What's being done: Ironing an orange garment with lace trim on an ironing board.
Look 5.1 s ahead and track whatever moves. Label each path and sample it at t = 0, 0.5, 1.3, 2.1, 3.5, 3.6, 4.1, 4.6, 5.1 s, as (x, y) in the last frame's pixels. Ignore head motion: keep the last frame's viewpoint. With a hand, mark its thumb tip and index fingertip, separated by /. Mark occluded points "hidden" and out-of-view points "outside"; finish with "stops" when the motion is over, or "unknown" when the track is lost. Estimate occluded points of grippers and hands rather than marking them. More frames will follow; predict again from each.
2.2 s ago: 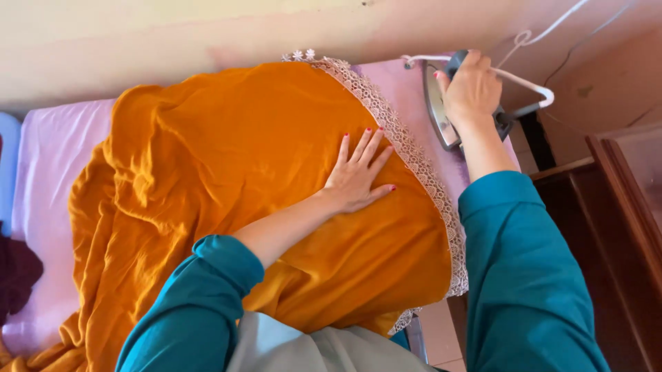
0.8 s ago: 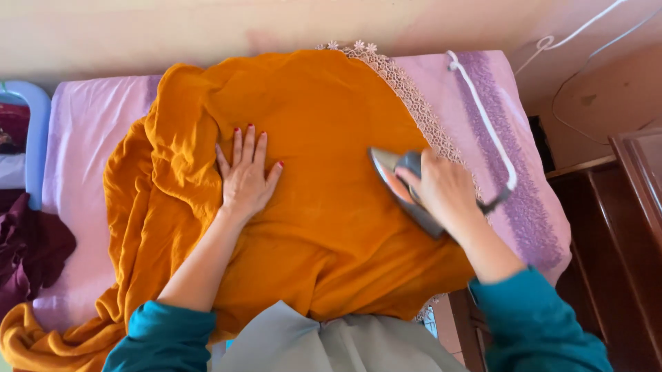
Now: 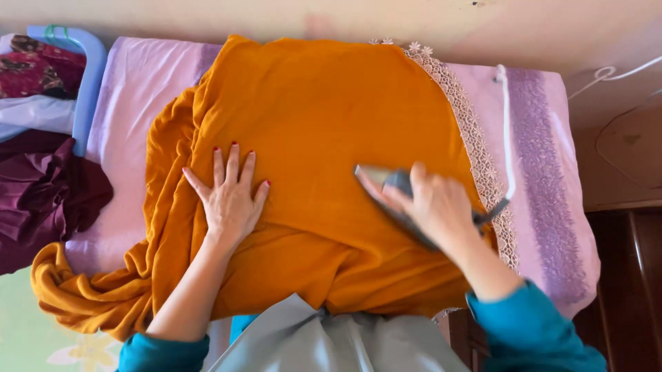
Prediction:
grey electric iron with white cord: (416, 205) (414, 111) (363, 150) (333, 198) (447, 177) (461, 147) (381, 237) (342, 195) (324, 168)
left hand: (268, 184)/(255, 156) (276, 204)/(261, 169) (231, 216)/(214, 183) (222, 225)/(207, 192) (316, 195)/(303, 160) (316, 194)/(304, 160) (281, 207)/(274, 179) (238, 213)/(223, 183) (232, 214)/(210, 188)
right hand: (385, 191)/(417, 182) (375, 94)/(409, 84) (326, 148)/(359, 131) (298, 212)/(324, 179) (411, 161)/(449, 154) (426, 126)/(462, 123) (343, 251)/(368, 222) (304, 203)/(334, 175) (281, 184)/(311, 154)

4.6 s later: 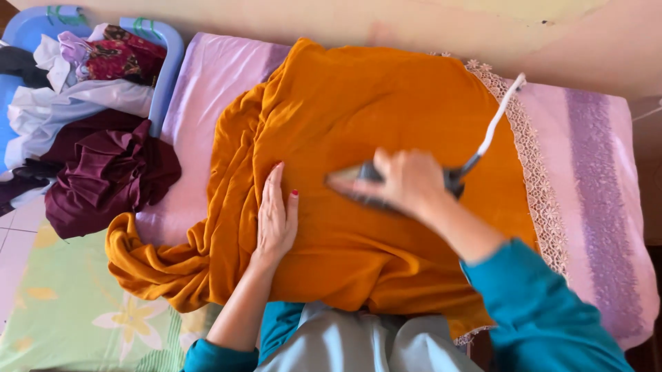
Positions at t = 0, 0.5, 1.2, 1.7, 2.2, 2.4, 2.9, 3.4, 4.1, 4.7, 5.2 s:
grey electric iron with white cord: (393, 185) (377, 158) (455, 160) (503, 119) (459, 248) (494, 175) (602, 140) (606, 146) (606, 146) (606, 146) (594, 137)
orange garment with lace trim: (357, 186) (357, 186) (357, 186) (357, 186) (357, 186) (357, 186) (357, 186) (371, 187) (371, 204) (370, 208) (387, 202)
left hand: (293, 194)/(282, 165) (288, 194)/(270, 168) (363, 164)/(350, 132) (373, 167)/(363, 137) (366, 163)/(357, 135) (367, 164)/(357, 137) (359, 159)/(355, 134) (254, 141)/(231, 141) (224, 210)/(222, 179) (429, 246)/(447, 210) (437, 199)/(436, 185)
right hand: (357, 189)/(384, 166) (335, 169)/(364, 144) (411, 163)/(442, 146) (462, 104)/(496, 98) (417, 245)/(445, 232) (454, 163)/(489, 156) (578, 110)/(617, 114) (527, 198)/(561, 202) (568, 292)/(577, 285) (481, 234)/(495, 190) (594, 104)/(624, 111)

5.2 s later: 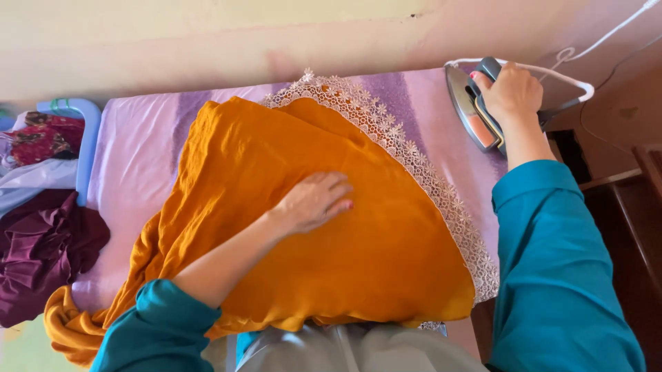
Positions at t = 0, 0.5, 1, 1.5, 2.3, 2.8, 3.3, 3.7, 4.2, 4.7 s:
grey electric iron with white cord: (490, 105) (437, 235) (401, 174) (379, 143) (362, 128) (364, 127) (358, 123) (388, 206) (327, 118) (332, 217)
orange garment with lace trim: (305, 217) (306, 217) (304, 214) (300, 212) (296, 215) (288, 217) (287, 208) (300, 219) (271, 213) (271, 213)
left hand: (349, 203)/(349, 188) (354, 131)/(358, 121) (357, 116)/(363, 99) (315, 89)/(313, 74) (280, 118)/(278, 130) (176, 108)/(157, 107) (270, 95)/(257, 85) (249, 91)/(258, 79) (284, 248)/(279, 213) (269, 263)/(234, 225)
right hand: (477, 76)/(507, 76) (418, 220)/(448, 214) (381, 156)/(407, 155) (357, 121)/(384, 121) (340, 108)/(364, 104) (338, 105)/(366, 104) (332, 105)/(361, 97) (358, 192)/(392, 188) (298, 106)/(321, 96) (298, 229)/(326, 205)

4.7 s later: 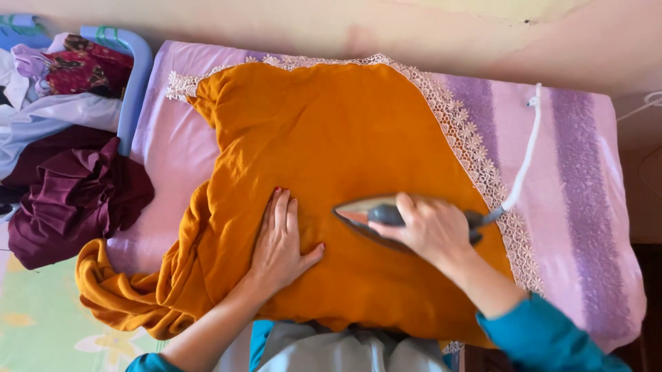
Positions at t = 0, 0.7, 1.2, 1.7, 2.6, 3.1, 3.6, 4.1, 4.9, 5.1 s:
grey electric iron with white cord: (407, 220) (384, 215) (353, 98) (358, 235) (368, 214) (364, 186) (434, 122) (396, 250) (369, 250) (375, 176)
left hand: (323, 249)/(295, 203) (288, 244)/(267, 212) (283, 261)/(258, 221) (258, 245)/(251, 219) (260, 247)/(245, 219) (296, 194)/(273, 165) (335, 209)/(320, 173) (263, 211)/(273, 198) (260, 217)/(261, 205) (264, 219)/(266, 207)
right hand: (374, 226)/(409, 208) (347, 219)/(381, 202) (314, 103)/(348, 83) (320, 244)/(352, 221) (333, 224)/(366, 199) (332, 188)/(367, 168) (407, 106)/(444, 103) (365, 266)/(387, 232) (334, 260)/(365, 236) (339, 177)/(374, 159)

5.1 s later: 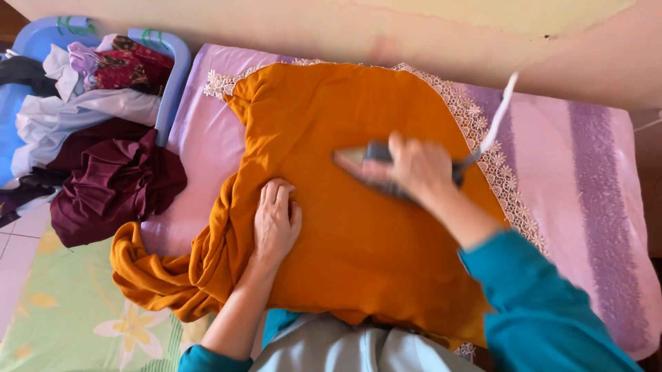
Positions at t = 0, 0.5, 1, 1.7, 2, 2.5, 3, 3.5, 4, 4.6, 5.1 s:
grey electric iron with white cord: (398, 170) (403, 214) (468, 134) (564, 128) (557, 126) (557, 126) (557, 126) (555, 130) (498, 253) (466, 184) (450, 176)
orange garment with lace trim: (362, 196) (362, 196) (362, 196) (375, 193) (368, 192) (390, 223) (390, 240) (382, 239) (371, 233) (371, 236) (364, 229)
left hand: (292, 205)/(295, 193) (343, 162)/(329, 137) (375, 193)/(364, 157) (234, 167)/(234, 166) (262, 168)/(256, 158) (271, 217)/(279, 186) (428, 245)/(443, 199) (426, 234)/(433, 204) (414, 154)/(413, 137) (345, 140)/(353, 124) (278, 137)/(254, 149)
right hand: (366, 168)/(400, 152) (378, 220)/(405, 196) (449, 114)/(482, 113) (527, 134)/(549, 126) (490, 175)/(508, 176) (562, 276)/(570, 273) (463, 248)/(482, 196) (541, 105)/(579, 102) (481, 240)/(514, 234) (444, 178)/(477, 167) (421, 169)/(456, 160)

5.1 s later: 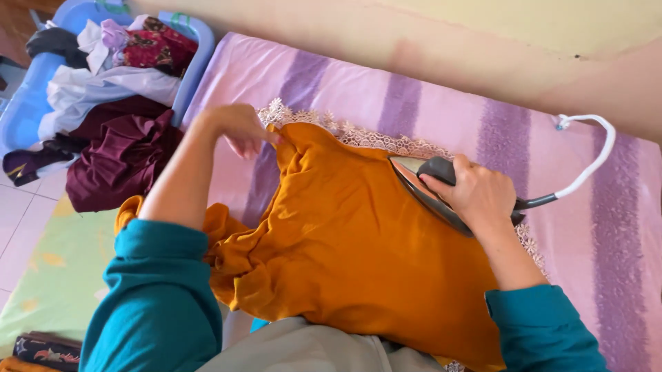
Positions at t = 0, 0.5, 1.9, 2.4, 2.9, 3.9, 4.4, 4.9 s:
grey electric iron with white cord: (453, 192) (447, 191) (414, 188) (401, 198) (490, 217) (357, 156) (340, 149) (336, 149)
orange garment with lace trim: (362, 238) (349, 234) (335, 240) (350, 238) (361, 243) (349, 234) (339, 231) (339, 232)
left hand: (284, 139)/(261, 149) (207, 145)/(198, 138) (317, 225)/(316, 197) (340, 151)/(330, 130) (355, 150)/(359, 145) (253, 133)/(236, 110) (195, 120)/(201, 110) (216, 118)/(189, 109)
right hand: (423, 183)/(460, 176) (417, 179)/(456, 174) (381, 188)/(415, 174) (372, 193)/(406, 182) (457, 208)/(496, 200) (323, 155)/(356, 137) (306, 147)/(338, 131) (303, 151)/(333, 133)

